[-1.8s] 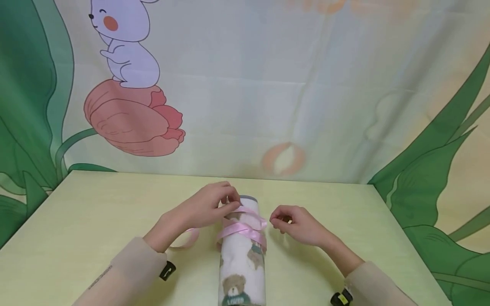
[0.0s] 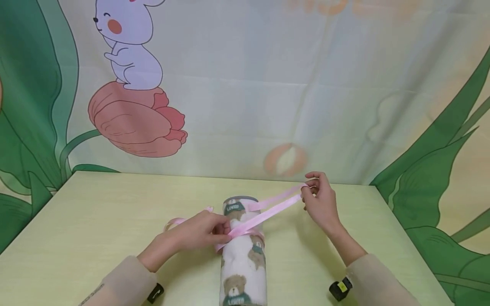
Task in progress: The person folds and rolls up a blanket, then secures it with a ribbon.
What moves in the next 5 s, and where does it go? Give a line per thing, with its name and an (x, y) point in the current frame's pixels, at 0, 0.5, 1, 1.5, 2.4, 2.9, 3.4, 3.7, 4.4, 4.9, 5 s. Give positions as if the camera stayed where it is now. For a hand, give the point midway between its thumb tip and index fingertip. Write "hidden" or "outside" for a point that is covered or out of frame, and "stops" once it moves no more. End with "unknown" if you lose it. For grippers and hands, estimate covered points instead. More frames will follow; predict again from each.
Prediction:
left hand: (226, 230) (225, 230) (228, 227) (232, 221) (233, 219) (233, 218) (232, 218) (231, 218) (230, 221) (229, 227) (229, 228)
right hand: (293, 179) (310, 178) (254, 212) (244, 219) (245, 214) (243, 218) (249, 221) (249, 223) (251, 228) (254, 227) (255, 226)

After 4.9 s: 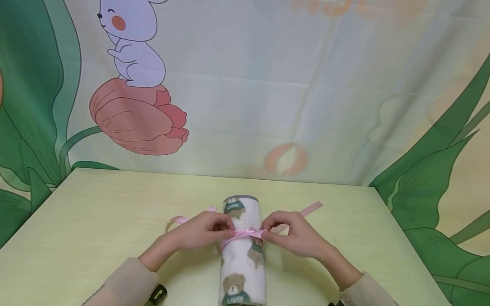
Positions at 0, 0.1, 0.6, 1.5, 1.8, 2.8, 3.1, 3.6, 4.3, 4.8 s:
left hand: (230, 226) (230, 226) (228, 227) (226, 228) (226, 228) (221, 227) stops
right hand: (255, 226) (255, 225) (258, 221) (289, 205) (299, 202) (257, 238) (257, 242) (259, 242) (262, 232) (261, 225)

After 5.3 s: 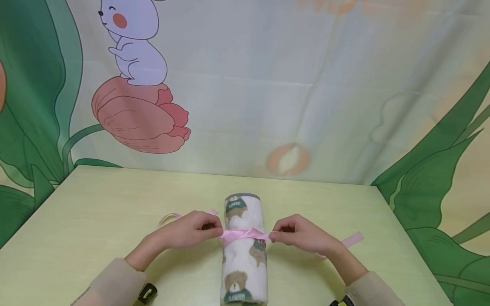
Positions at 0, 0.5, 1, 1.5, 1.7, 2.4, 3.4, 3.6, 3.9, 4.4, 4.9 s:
left hand: (219, 226) (215, 227) (213, 226) (212, 224) (211, 224) (209, 224) (199, 226) (198, 227) (197, 227) (195, 228) (193, 229)
right hand: (263, 230) (266, 226) (268, 223) (271, 223) (272, 223) (278, 228) (283, 230) (285, 231) (286, 231) stops

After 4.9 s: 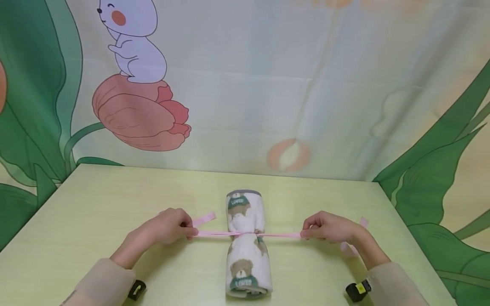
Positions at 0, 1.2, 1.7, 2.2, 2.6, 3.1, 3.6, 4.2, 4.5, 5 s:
left hand: (194, 227) (191, 223) (192, 216) (192, 215) (193, 215) (194, 216) (192, 217) (172, 224) (165, 227) (157, 225)
right hand: (291, 228) (296, 230) (300, 227) (291, 208) (283, 204) (278, 209) (268, 206) (264, 208) stops

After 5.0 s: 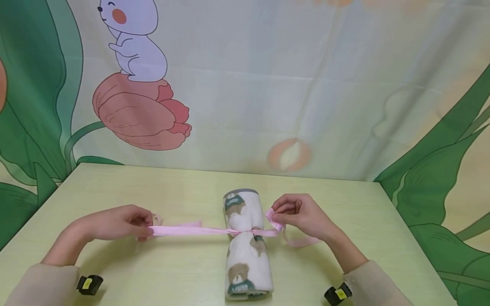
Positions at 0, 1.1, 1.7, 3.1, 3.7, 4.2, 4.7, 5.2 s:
pink satin ribbon: (240, 232) (241, 232) (243, 231) (248, 212) (250, 215) (246, 221) stops
left hand: (156, 224) (151, 199) (213, 180) (233, 191) (231, 205) (236, 209) stops
right hand: (264, 208) (266, 205) (263, 206) (262, 205) (251, 207) (243, 209) (245, 200) (249, 199)

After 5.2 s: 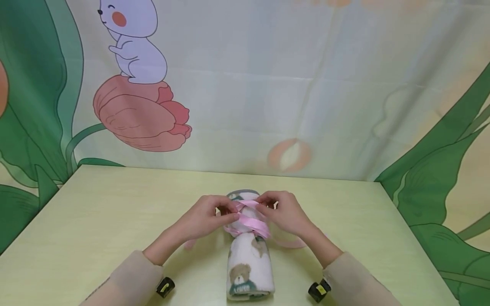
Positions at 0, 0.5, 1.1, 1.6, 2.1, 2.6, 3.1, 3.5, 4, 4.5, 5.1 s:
left hand: (234, 210) (231, 210) (230, 207) (229, 206) (228, 206) (227, 205) (228, 205) (231, 204) (235, 203) (235, 203) (227, 231)
right hand: (250, 200) (281, 186) (311, 177) (300, 176) (257, 210) (222, 258) (250, 204) (249, 201) (245, 205) (247, 204) (251, 200)

